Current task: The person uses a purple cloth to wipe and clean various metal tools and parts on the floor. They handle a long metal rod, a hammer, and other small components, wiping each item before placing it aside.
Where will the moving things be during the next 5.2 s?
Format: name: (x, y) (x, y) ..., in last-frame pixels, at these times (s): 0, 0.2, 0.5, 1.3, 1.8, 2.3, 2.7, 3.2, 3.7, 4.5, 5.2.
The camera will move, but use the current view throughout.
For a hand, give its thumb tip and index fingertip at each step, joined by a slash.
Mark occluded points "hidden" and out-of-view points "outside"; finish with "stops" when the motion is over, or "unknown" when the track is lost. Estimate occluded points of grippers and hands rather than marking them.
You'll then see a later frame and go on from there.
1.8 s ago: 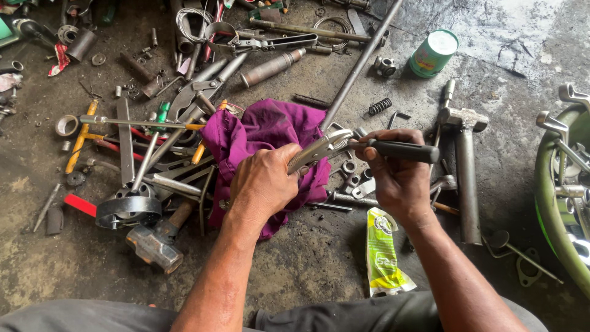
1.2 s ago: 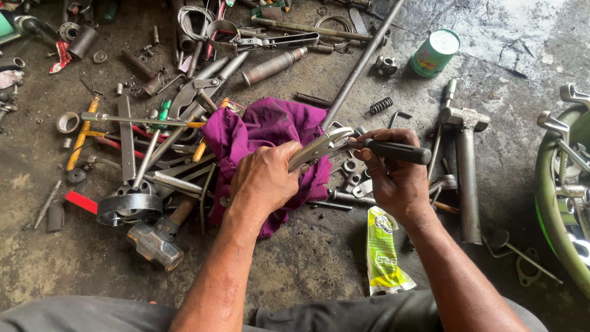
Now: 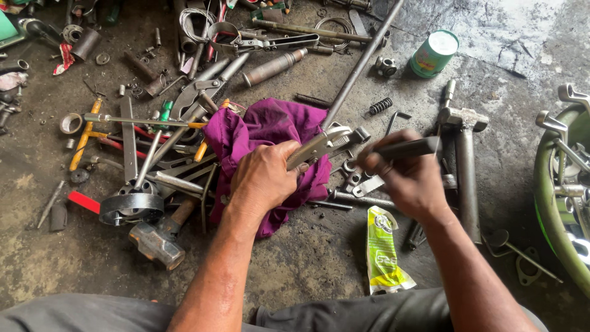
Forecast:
black-handled screwdriver: (396, 153) (398, 142) (392, 142) (390, 146) (389, 149) (386, 150) (385, 154) (389, 140) (391, 142) (386, 144) (382, 147)
right hand: (369, 157)/(374, 148) (373, 147)/(381, 136) (367, 147)/(375, 136) (359, 152)/(369, 139) (362, 151)/(374, 140) (358, 156)/(371, 146) (358, 159)/(368, 149) (374, 150)/(363, 149) (375, 151)/(379, 136) (359, 151)/(369, 139) (363, 154)/(372, 139)

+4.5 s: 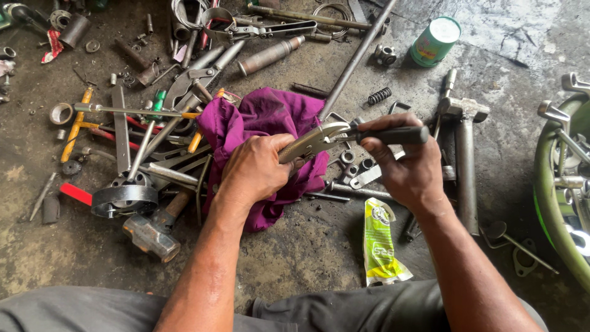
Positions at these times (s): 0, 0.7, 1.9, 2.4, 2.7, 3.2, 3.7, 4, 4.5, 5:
black-handled screwdriver: (387, 136) (383, 138) (382, 135) (379, 148) (386, 134) (380, 136) (378, 140) (376, 142) (376, 139) (389, 134)
right hand: (360, 143)/(370, 130) (363, 146)/(373, 130) (359, 142)/(368, 129) (364, 163)/(364, 153) (370, 143)/(375, 125) (358, 148)/(367, 130) (355, 150)/(365, 132) (352, 151)/(364, 134) (357, 146)/(366, 130) (372, 142)/(377, 124)

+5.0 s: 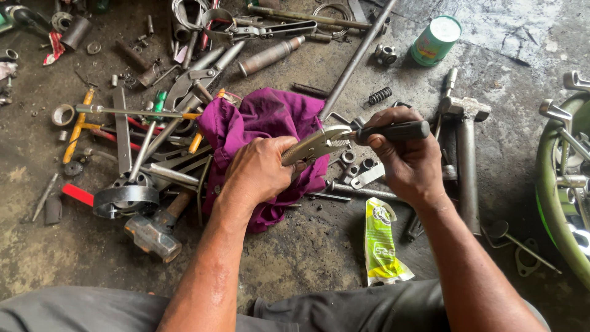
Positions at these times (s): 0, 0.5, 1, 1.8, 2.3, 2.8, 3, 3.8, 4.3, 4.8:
black-handled screwdriver: (389, 133) (382, 136) (381, 136) (377, 151) (372, 146) (388, 152) (386, 139) (372, 141) (368, 146) (371, 142)
left hand: (297, 160)/(295, 156) (299, 160)/(296, 154) (302, 162)/(295, 155) (298, 155)/(291, 160) (302, 161)/(294, 154) (306, 166)/(294, 150) stops
right hand: (372, 141)/(377, 123) (361, 148)/(368, 129) (360, 148)/(368, 129) (355, 162)/(356, 152) (353, 162)/(355, 146) (361, 153)/(368, 147) (371, 150)/(380, 135) (355, 151)/(362, 134) (352, 156)/(362, 139) (356, 151)/(363, 135)

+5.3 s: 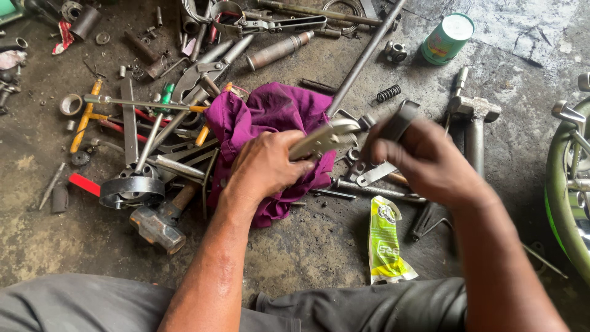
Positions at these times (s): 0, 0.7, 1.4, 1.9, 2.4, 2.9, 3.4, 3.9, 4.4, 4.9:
silver locking pliers: (317, 139) (313, 138) (354, 187) (375, 144) (438, 118) (476, 102) (317, 127) (298, 141) (310, 146) (313, 147)
black-handled screwdriver: (392, 129) (376, 151) (403, 127) (485, 111) (556, 140) (477, 126) (424, 116) (404, 137) (391, 147) (374, 152)
purple cloth: (270, 139) (270, 139) (293, 172) (293, 170) (291, 161) (276, 173) stops
left hand: (313, 164)/(304, 152) (313, 162)/(301, 148) (341, 169)/(365, 201) (320, 204)/(327, 156) (342, 224)/(328, 199) (388, 204)/(349, 96) (320, 138)/(327, 117) (306, 145)/(299, 139) (327, 157)/(302, 152) (324, 158)/(304, 155)
right hand: (373, 155)/(367, 144) (362, 163)/(359, 149) (407, 138)/(389, 125) (469, 115)/(454, 107) (442, 135)/(500, 111) (504, 118)/(531, 113) (423, 112)/(411, 112) (383, 138)/(398, 135) (376, 153)/(409, 132) (359, 156)/(380, 144)

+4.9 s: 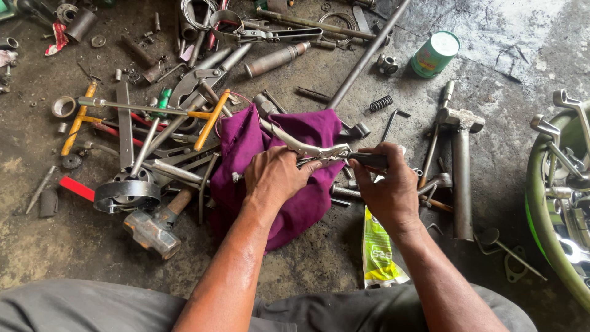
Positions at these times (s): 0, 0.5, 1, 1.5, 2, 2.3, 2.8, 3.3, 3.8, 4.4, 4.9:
right hand: (353, 163)/(373, 151) (350, 166)/(365, 154) (359, 164)/(368, 155) stops

